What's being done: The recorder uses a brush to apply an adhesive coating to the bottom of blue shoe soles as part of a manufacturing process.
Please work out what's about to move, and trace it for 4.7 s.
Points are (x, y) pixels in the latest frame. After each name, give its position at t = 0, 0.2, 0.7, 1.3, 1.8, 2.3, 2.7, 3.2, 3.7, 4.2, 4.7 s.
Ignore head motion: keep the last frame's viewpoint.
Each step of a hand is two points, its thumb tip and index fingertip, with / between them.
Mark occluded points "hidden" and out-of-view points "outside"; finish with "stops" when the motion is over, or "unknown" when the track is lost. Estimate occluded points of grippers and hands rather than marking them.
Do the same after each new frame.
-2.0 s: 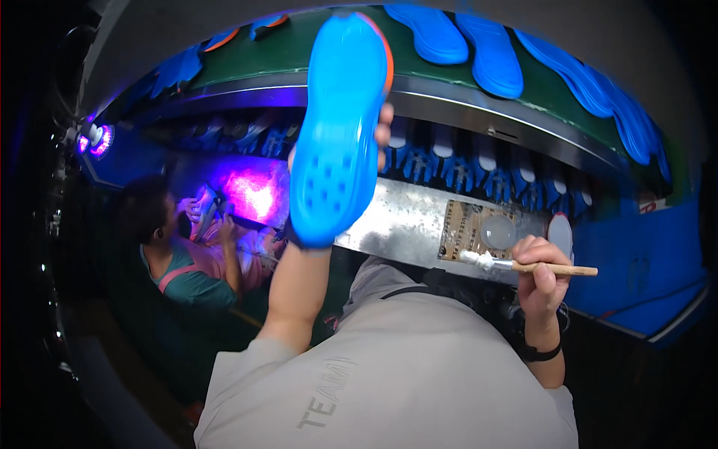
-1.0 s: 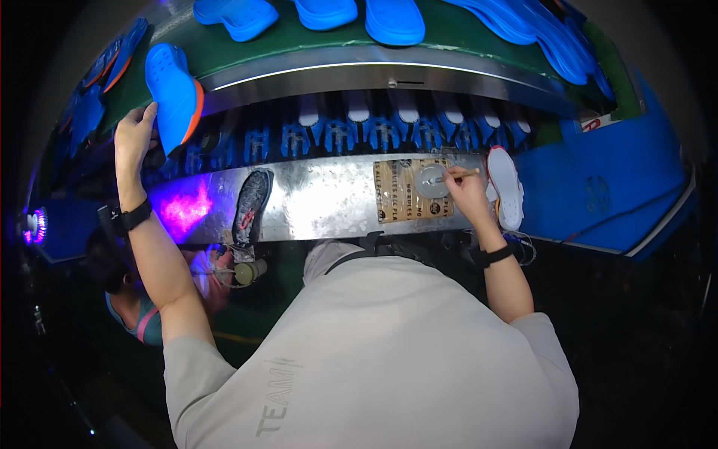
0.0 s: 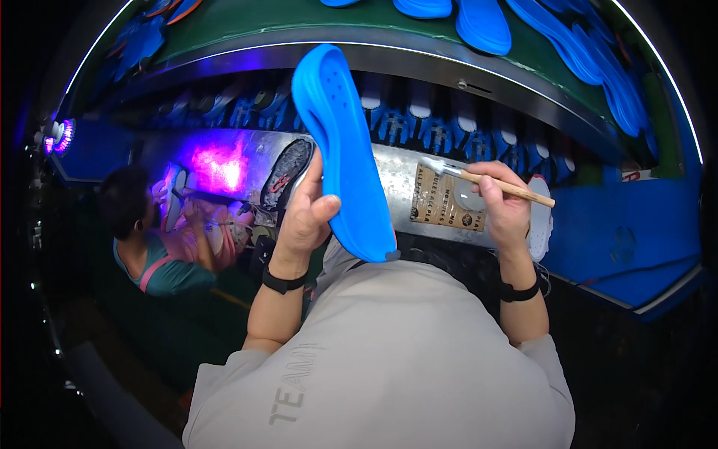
wooden-handled glue brush: (486, 182) (471, 163) (470, 190) (470, 227) (451, 210) (485, 197) (493, 200) (480, 196) (483, 192) (488, 196) (472, 167)
blue shoe sole with orange trim: (346, 157) (376, 167) (380, 157) (351, 141) (334, 136) (246, 24) hidden hidden hidden hidden hidden
blue shoe sole with orange trim: hidden hidden hidden hidden hidden hidden hidden (144, 66) (298, 215) (361, 196) (372, 190)
left hand: (339, 201)/(338, 141) (371, 217)/(365, 148) (371, 201)/(374, 141) (341, 194)/(343, 124) (317, 183)/(334, 121) (200, 15)/outside (180, 25)/(171, 32) (140, 86)/(136, 98) (234, 136)/(249, 109) (343, 213)/(360, 173) (356, 210)/(374, 165)
right hand: (480, 176)/(471, 168) (459, 161)/(450, 151) (456, 187)/(448, 179) (454, 224)/(445, 218) (438, 209)/(429, 202) (486, 192)/(474, 188) (490, 195)/(480, 194) (470, 191)/(463, 191) (477, 190)/(476, 190) (485, 192)/(484, 190) (461, 163)/(453, 154)

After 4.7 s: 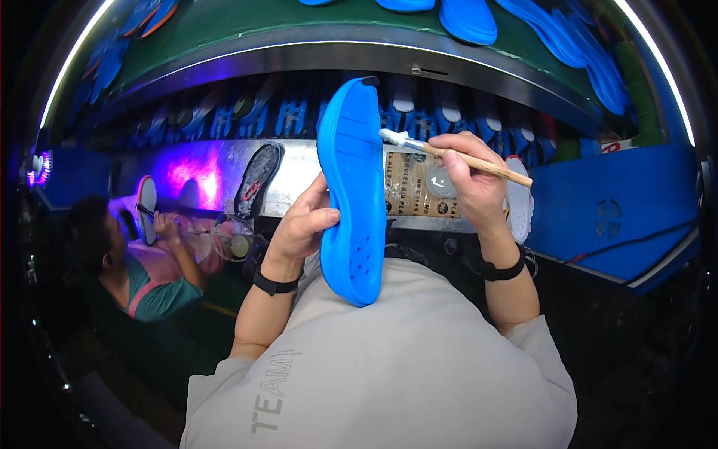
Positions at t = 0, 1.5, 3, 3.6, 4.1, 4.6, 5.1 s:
wooden-handled glue brush: (455, 157) (447, 211) (460, 182) (464, 180) (449, 178) (467, 163) (433, 154)
blue shoe sole with orange trim: (353, 191) (337, 177) (236, 1) stops
blue shoe sole with orange trim: hidden hidden (171, 29) (174, 53) (199, 99) (288, 152) (334, 164)
left hand: (338, 214)/(353, 164) (322, 206)/(336, 149) (163, 50)/(163, 43) (165, 77)/(170, 80) (160, 140)/(217, 97) (299, 225)/(284, 142) (339, 246)/(322, 151)
right hand: (443, 155)/(434, 146) (428, 210)/(421, 207) (451, 179)/(443, 177) (457, 176)/(454, 176) (450, 177)/(450, 176) (450, 160)/(443, 154) (417, 152)/(409, 142)

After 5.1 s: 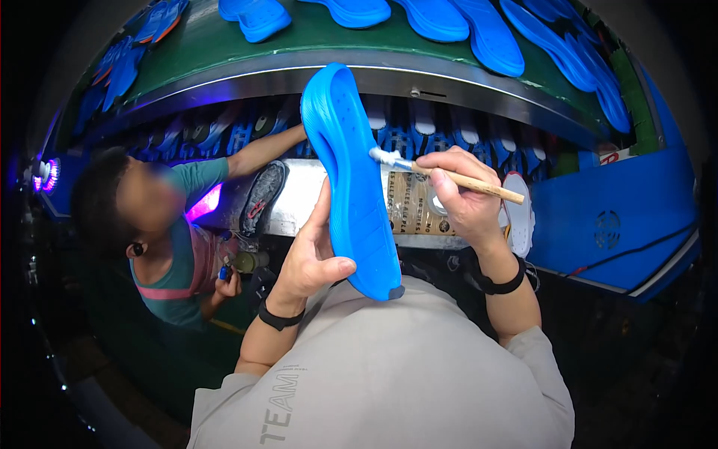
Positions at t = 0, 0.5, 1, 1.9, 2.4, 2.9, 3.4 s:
wooden-handled glue brush: (447, 176) (452, 222) (465, 220) (488, 233) (451, 252) (439, 218) (428, 230)
blue shoe sole with orange trim: (353, 185) (341, 174) (328, 164) hidden hidden hidden hidden
left hand: (359, 264)/(340, 172) (342, 252)/(331, 161) (338, 255)/(314, 158) outside outside (158, 24)/(198, 1) (141, 50)/(166, 28)
right hand: (432, 175)/(424, 165) (437, 223)/(428, 220) (452, 222)/(440, 218) (489, 229)/(478, 221) (446, 243)/(439, 237) (434, 212)/(424, 207) (424, 224)/(418, 220)

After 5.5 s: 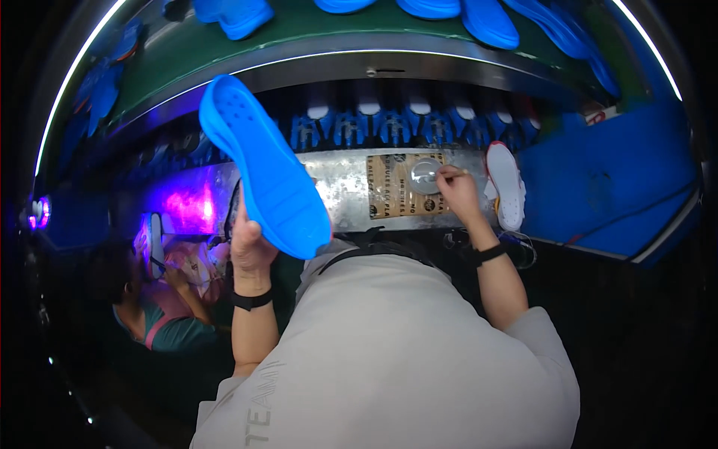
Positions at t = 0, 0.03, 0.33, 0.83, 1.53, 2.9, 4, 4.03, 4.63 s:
wooden-handled glue brush: (444, 174) (447, 175) (454, 169) (391, 153) (419, 225) (451, 193) (446, 172) (445, 173) (460, 173)
blue shoe sole with orange trim: (266, 168) (268, 170) (291, 175) (305, 183) (286, 180) hidden hidden hidden hidden
blue shoe sole with orange trim: hidden hidden hidden hidden hidden hidden (242, 247) (255, 252) (307, 208)
left hand: (251, 224)/(277, 162) (261, 230)/(282, 167) (288, 236)/(288, 166) (305, 259)/(299, 170) (301, 262)/(279, 168) (101, 93)/(109, 90) (153, 201)/(157, 178) (174, 199)/(187, 174) (297, 233)/(302, 184)
right hand: (439, 176)/(439, 176) (441, 175)/(441, 175) (441, 166)/(435, 163) (374, 155)/(365, 147) (400, 227)/(393, 226) (446, 188)/(439, 189) (442, 172)/(443, 172) (443, 172)/(444, 172) (450, 171)/(445, 170)

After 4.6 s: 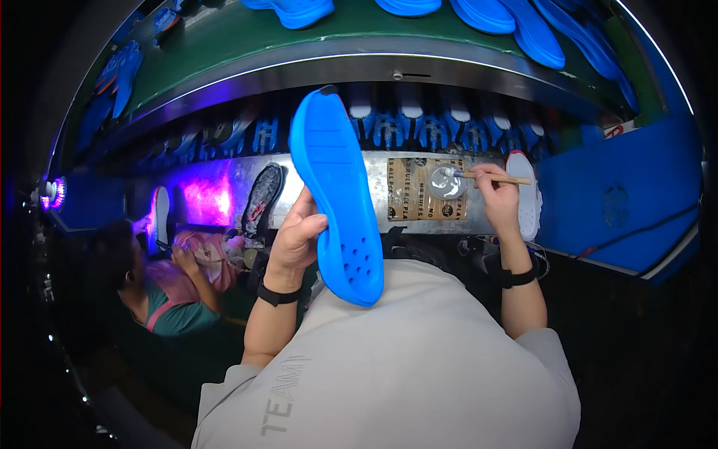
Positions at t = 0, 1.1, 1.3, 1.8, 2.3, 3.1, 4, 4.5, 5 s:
wooden-handled glue brush: (487, 176) (456, 139) (446, 162) (445, 210) (451, 216) (421, 214) (442, 167) (434, 166) (416, 171)
blue shoe sole with orange trim: (338, 196) (353, 212) (344, 205) (330, 191) (309, 180) (314, 198) hidden hidden hidden
left hand: (326, 219)/(334, 173) (331, 232)/(355, 183) (328, 231)/(345, 175) (315, 222)/(327, 161) (313, 233)/(305, 157) (301, 230)/(312, 164) (199, 26)/(212, 24) (164, 53)/(167, 45) (176, 94)/(170, 99)
right hand: (477, 174)/(472, 172) (442, 137)/(432, 133) (430, 163)/(420, 158) (428, 212)/(417, 208) (442, 218)/(426, 212) (403, 219)/(392, 216) (440, 162)/(434, 160) (429, 162)/(425, 163) (409, 168)/(404, 168)

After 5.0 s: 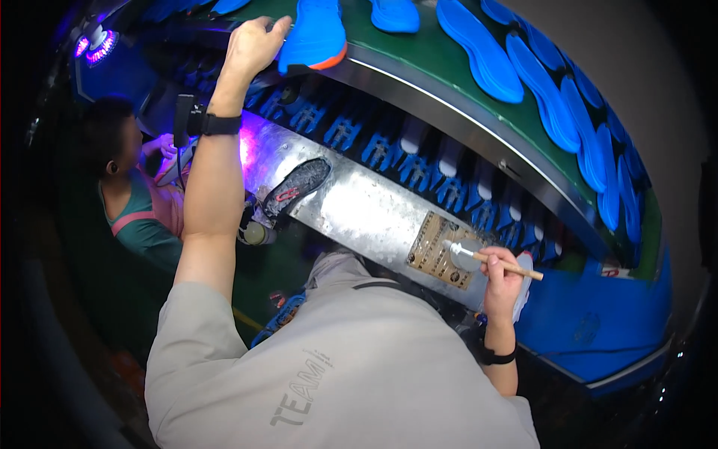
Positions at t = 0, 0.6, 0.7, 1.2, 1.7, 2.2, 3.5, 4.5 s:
wooden-handled glue brush: (494, 262) (486, 262) (479, 260) (488, 262) (509, 238) (500, 251) (484, 272) (496, 261)
blue shoe sole with orange trim: (314, 31) (340, 97) (355, 118) (400, 182) (431, 211) (434, 207) (410, 170) hidden
left hand: (285, 21)/(268, 21) (293, 109)/(358, 100) (325, 149)/(369, 120) (385, 241)/(406, 195) (412, 276)/(421, 222) (414, 268)/(425, 220) (391, 230)/(414, 190) (255, 1)/(237, 12)
right hand: (490, 256)/(483, 253) (485, 259)/(483, 259) (478, 258)/(477, 259) (486, 261)/(486, 260) (500, 234)/(497, 223) (491, 244)/(487, 237) (473, 267)/(465, 262) (497, 255)/(489, 253)

